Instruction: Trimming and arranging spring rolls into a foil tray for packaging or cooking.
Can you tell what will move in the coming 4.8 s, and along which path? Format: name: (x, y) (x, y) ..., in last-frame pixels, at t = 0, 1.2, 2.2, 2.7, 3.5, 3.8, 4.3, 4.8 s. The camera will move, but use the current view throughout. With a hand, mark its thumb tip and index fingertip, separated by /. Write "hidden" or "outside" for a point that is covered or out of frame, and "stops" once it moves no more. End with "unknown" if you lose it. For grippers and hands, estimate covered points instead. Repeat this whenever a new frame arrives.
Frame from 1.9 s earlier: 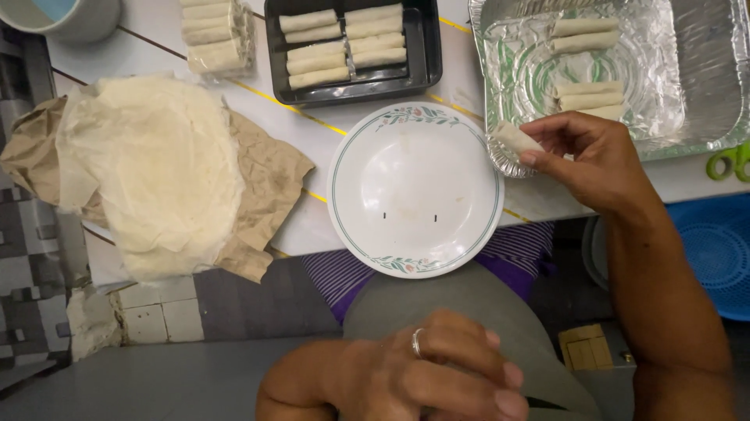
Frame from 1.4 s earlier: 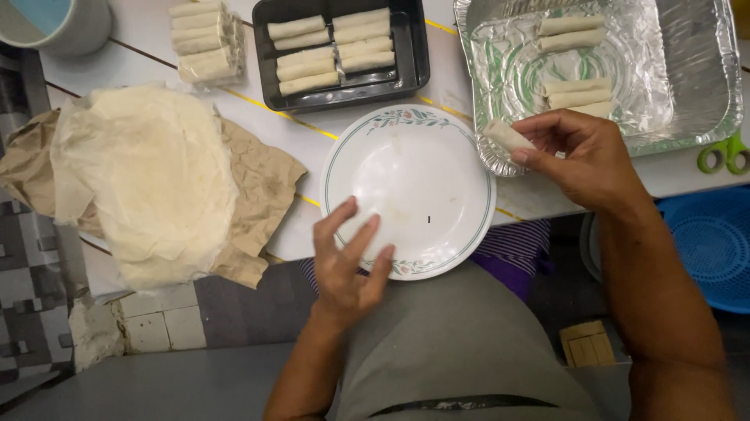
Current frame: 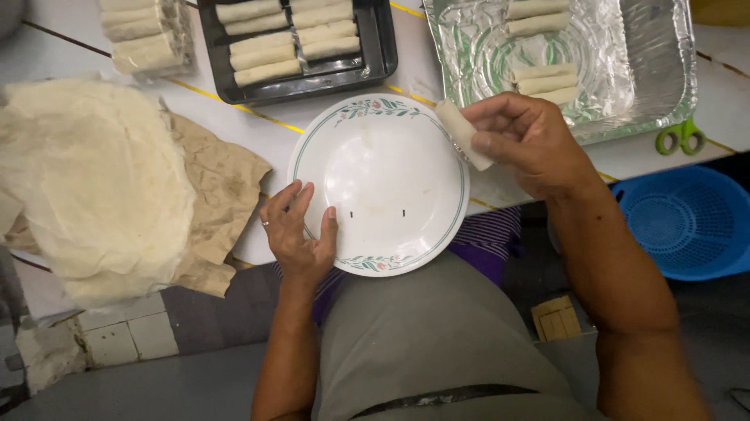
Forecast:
pale uncooked spring roll: (464, 134) (395, 184) (393, 175) stops
right hand: (463, 139)/(461, 111) (403, 189)/(393, 174) (399, 179)/(395, 168) stops

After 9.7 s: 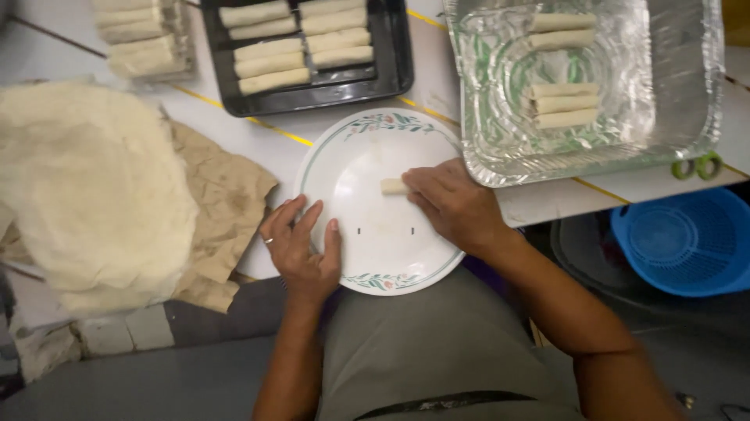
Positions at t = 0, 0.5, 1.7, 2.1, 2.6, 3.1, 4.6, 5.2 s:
pale uncooked spring roll: (403, 186) (400, 187) (340, 186) (338, 187) (342, 185) (343, 181) (351, 180) (353, 181)
left hand: (332, 219)/(320, 205) (330, 220)/(320, 205) (319, 223)/(291, 205) stops
right hand: (412, 193)/(408, 183) (412, 193)/(404, 183) (352, 193)/(347, 182) (348, 193)/(343, 183) (354, 193)/(348, 180) (355, 190)/(350, 177) (361, 188)/(356, 176) (361, 188)/(359, 177)

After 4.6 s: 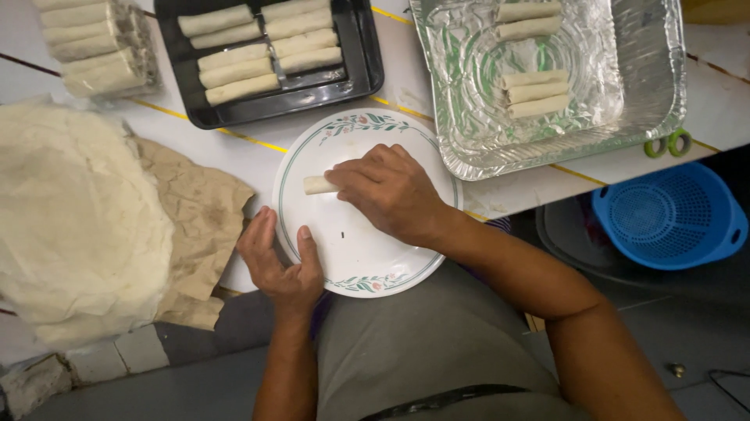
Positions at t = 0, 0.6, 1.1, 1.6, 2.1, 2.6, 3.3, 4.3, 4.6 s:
pale uncooked spring roll: (327, 184) (329, 185) (339, 186) (335, 186) (321, 162) (313, 167) (322, 173) (315, 173) (309, 171)
right hand: (338, 191)/(332, 179) (339, 190)/(335, 180) (350, 191)/(344, 180) (349, 191)/(343, 180) (340, 169)/(328, 158) (330, 174)/(317, 158) (337, 179)/(324, 164) (327, 178)/(315, 163) (324, 177)/(313, 161)

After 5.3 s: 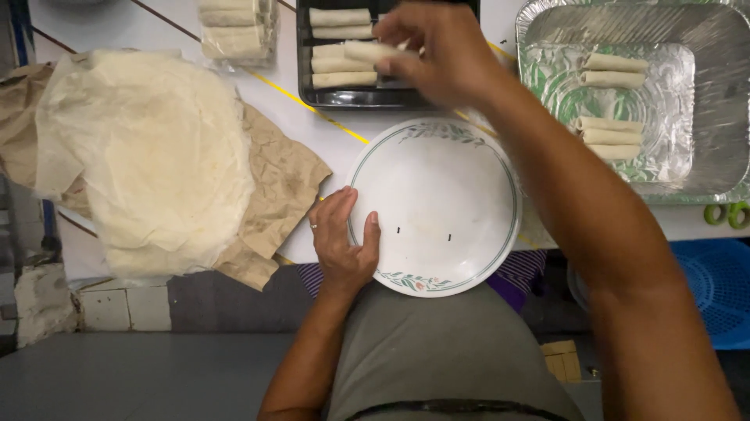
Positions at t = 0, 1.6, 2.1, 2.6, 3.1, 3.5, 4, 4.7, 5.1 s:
pale uncooked spring roll: (377, 54) (337, 46) (340, 48) (340, 48) (340, 48) (340, 48) (340, 48) (338, 50) (351, 79)
right hand: (381, 65)/(378, 43) (347, 57)/(338, 40) (345, 26)/(340, 23) unknown

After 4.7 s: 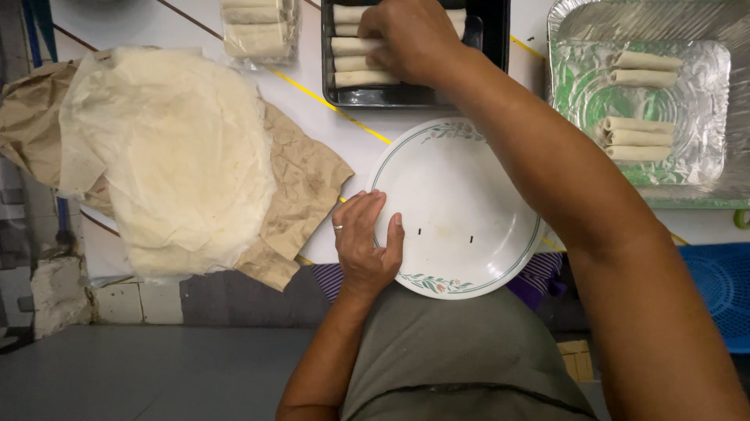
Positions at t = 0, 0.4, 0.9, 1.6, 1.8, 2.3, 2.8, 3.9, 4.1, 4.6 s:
pale uncooked spring roll: (362, 47) (378, 77) (451, 201) (451, 211) (461, 213) stops
right hand: (376, 60)/(369, 41) (391, 96)/(386, 73) (466, 212)/(461, 194) (481, 232)/(483, 207) (502, 244)/(505, 218) (593, 237)/(608, 207) (723, 148)/outside (669, 139)/(692, 113) stops

